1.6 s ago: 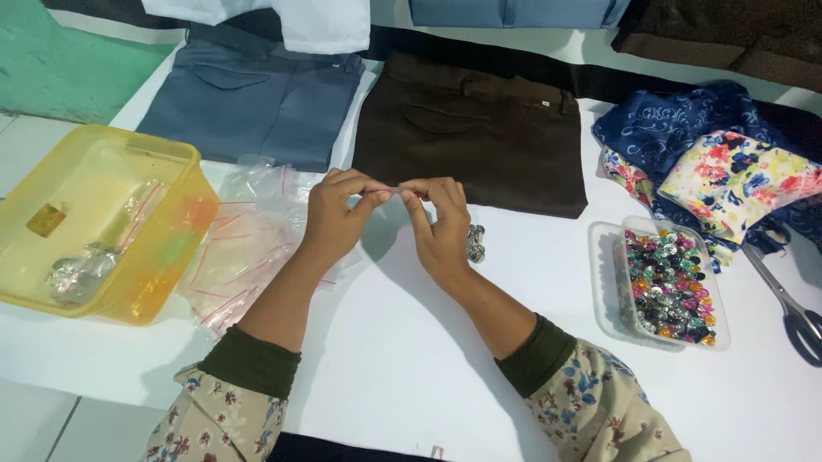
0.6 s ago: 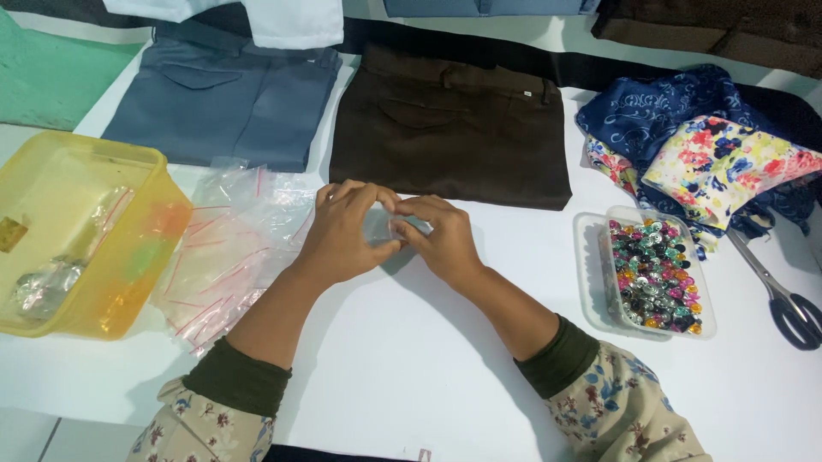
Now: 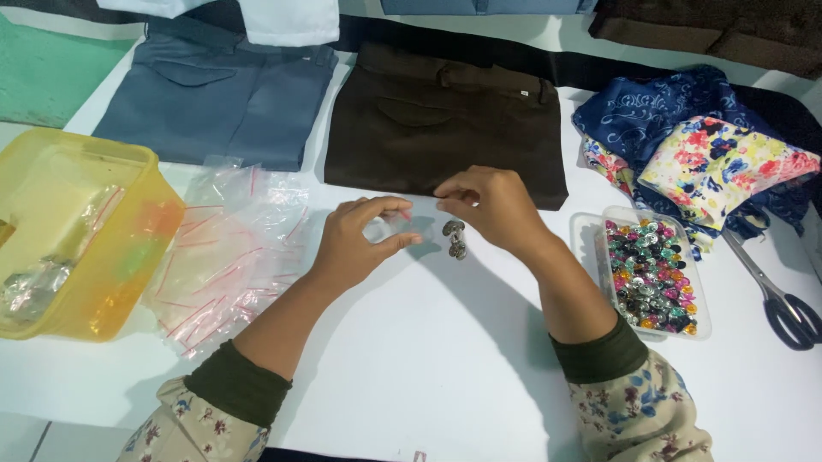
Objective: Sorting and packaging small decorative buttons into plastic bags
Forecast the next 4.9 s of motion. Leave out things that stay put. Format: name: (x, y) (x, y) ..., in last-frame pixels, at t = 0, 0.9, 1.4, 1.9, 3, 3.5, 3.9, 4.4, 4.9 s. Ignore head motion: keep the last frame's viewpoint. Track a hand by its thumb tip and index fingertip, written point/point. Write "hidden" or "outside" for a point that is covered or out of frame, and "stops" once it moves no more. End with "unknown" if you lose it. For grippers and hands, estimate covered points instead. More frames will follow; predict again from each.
dark metallic button: (455, 226) (458, 214) (417, 208) hidden hidden hidden hidden hidden hidden
right hand: (442, 202)/(439, 192) (444, 220)/(441, 215) (421, 208)/(418, 200) (454, 215)/(453, 214) (462, 221)/(459, 218) (442, 201)/(439, 196) (431, 199)/(431, 190) (462, 225)/(457, 222) (462, 229)/(459, 229)

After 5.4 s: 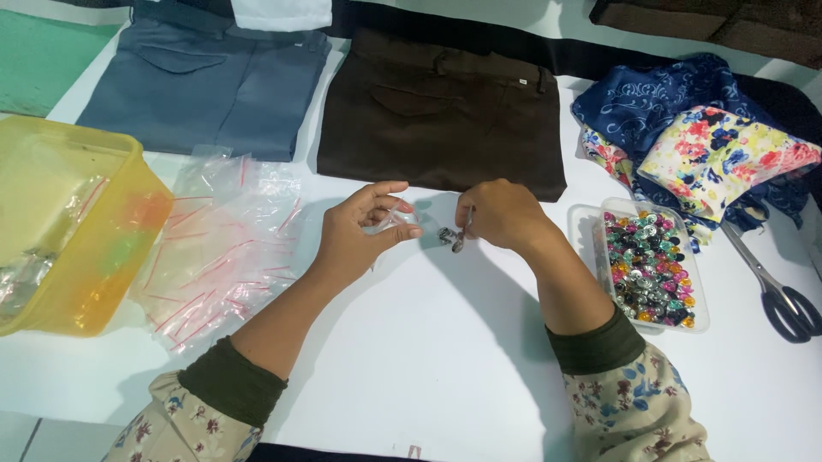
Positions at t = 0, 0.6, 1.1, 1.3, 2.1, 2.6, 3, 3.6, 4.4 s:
dark metallic button: (446, 234) (446, 234) (446, 234) (445, 231) (444, 199) (413, 214) hidden hidden hidden
right hand: (469, 234)/(465, 228) (441, 216)/(440, 203) (436, 202)/(437, 194) (448, 224)/(449, 218) (455, 199)/(453, 196) (421, 215)/(420, 212) (461, 221)/(456, 218) (465, 227)/(459, 229) (425, 198)/(418, 196)

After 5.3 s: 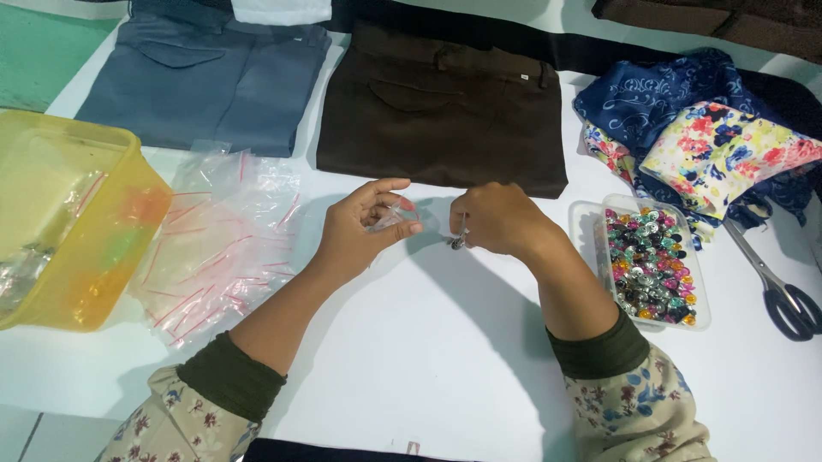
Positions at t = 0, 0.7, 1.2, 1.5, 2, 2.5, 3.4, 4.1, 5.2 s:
small clear zip bag: (390, 217) (391, 217) (392, 217) (392, 217) (392, 217) (393, 218) (399, 213) (399, 217) (333, 203)
dark metallic button: (456, 244) (456, 244) (456, 244) (457, 245) (440, 207) hidden hidden hidden hidden
small silver button: (447, 240) (447, 240) (447, 240) (447, 240) (447, 240) (447, 240) (415, 199) hidden hidden
left hand: (421, 228)/(407, 186) (422, 229)/(406, 184) (422, 229)/(408, 185) (422, 228)/(409, 185) (423, 229)/(409, 186) (424, 229)/(409, 186) (415, 219)/(408, 184) (419, 229)/(409, 180) (305, 195)/(305, 190)
right hand: (470, 243)/(459, 227) (436, 207)/(429, 192) (454, 225)/(453, 218) (465, 249)/(464, 243) (448, 214)/(442, 205) (449, 221)/(442, 210) (417, 197)/(413, 188) (413, 211)/(411, 203) (324, 233)/(332, 224)

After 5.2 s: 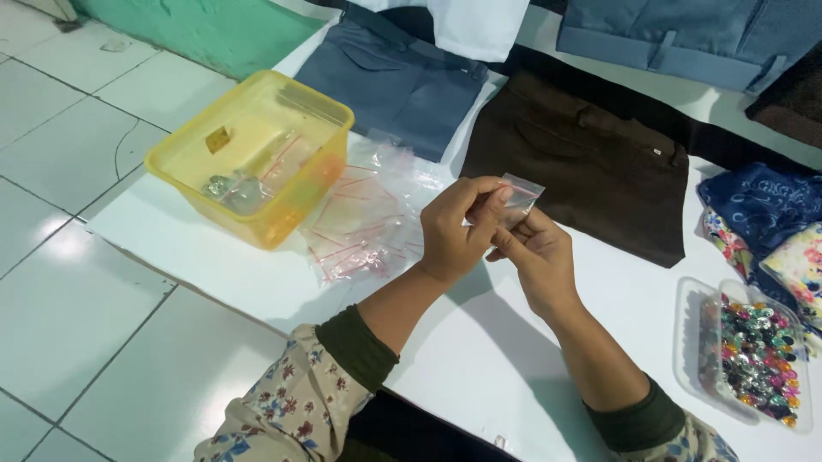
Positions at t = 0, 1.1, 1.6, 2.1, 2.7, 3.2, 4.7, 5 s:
small clear zip bag: (514, 203) (226, 140) (236, 162) hidden hidden hidden hidden hidden
left hand: (506, 189)/(505, 186) (228, 136)/(204, 144) (200, 169)/(192, 193) (280, 155)/(298, 151) (625, 312)/(632, 307) (728, 370)/(740, 360) (741, 365)/(768, 368) (766, 374)/(782, 364)
right hand: (489, 225)/(494, 221) (265, 127)/(260, 136) (256, 173)/(264, 179) (407, 158)/(367, 155) (795, 363)/(790, 346) (775, 366)/(777, 356) (771, 370)/(774, 366) (770, 368)/(774, 364)

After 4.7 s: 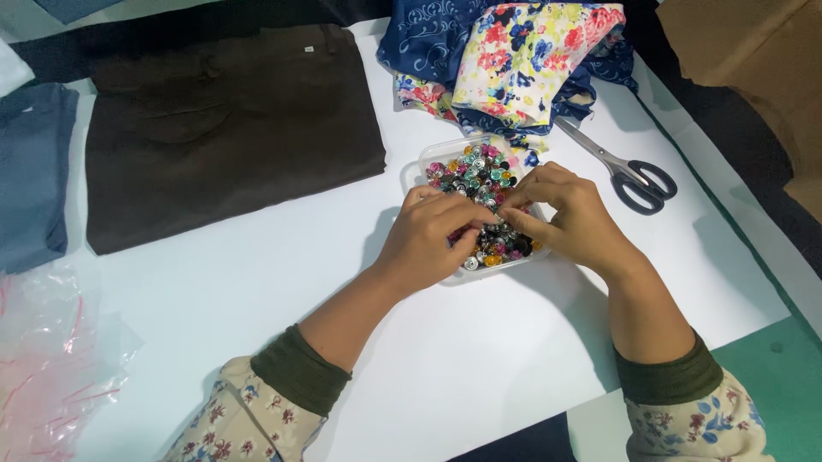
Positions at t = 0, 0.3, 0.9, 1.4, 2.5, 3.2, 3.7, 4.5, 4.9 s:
round silver button: hidden hidden hidden (426, 244) (276, 217) stops
left hand: (476, 231)/(492, 221) (489, 232)/(492, 215) (469, 207)/(470, 201) (423, 248)/(425, 242) (275, 228)/(272, 221) (367, 243)/(372, 231) (458, 204)/(456, 197) (462, 208)/(463, 207) (471, 218)/(470, 215)
right hand: (501, 216)/(502, 209) (495, 218)/(496, 211) (482, 240)/(479, 227) (480, 237)/(474, 226) (293, 214)/(293, 213) (467, 177)/(458, 166) (493, 195)/(489, 180) (491, 204)/(486, 192) (496, 219)/(490, 202)

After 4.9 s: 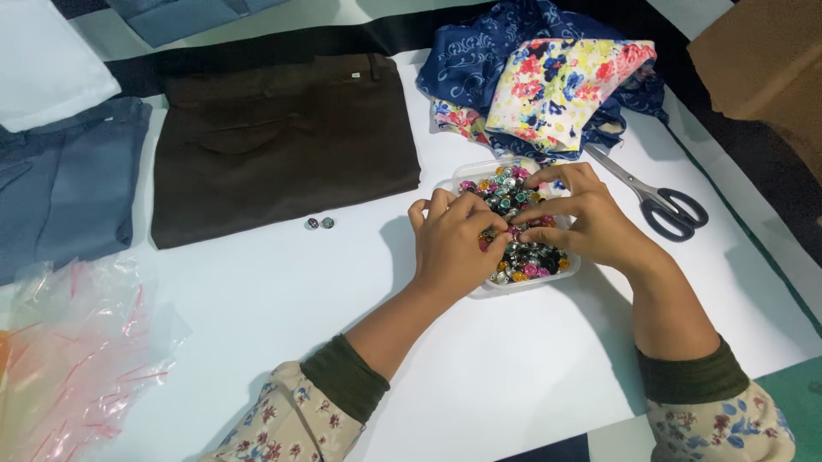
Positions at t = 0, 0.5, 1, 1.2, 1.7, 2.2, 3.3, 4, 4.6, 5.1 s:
left hand: (499, 234)/(499, 232) (508, 247)/(509, 241) (513, 241)/(509, 244) (504, 227)/(502, 233) (498, 227)/(499, 230) (470, 228)/(476, 218) (318, 246)/(313, 235) (320, 243)/(314, 220) stops
right hand: (523, 236)/(518, 220) (522, 241)/(517, 228) (521, 225)/(521, 219) (514, 214)/(517, 204) (508, 211)/(512, 202) (513, 201)/(518, 197) (331, 230)/(332, 229) (332, 233)/(325, 214) (337, 234)/(324, 216) (337, 236)/(326, 217)

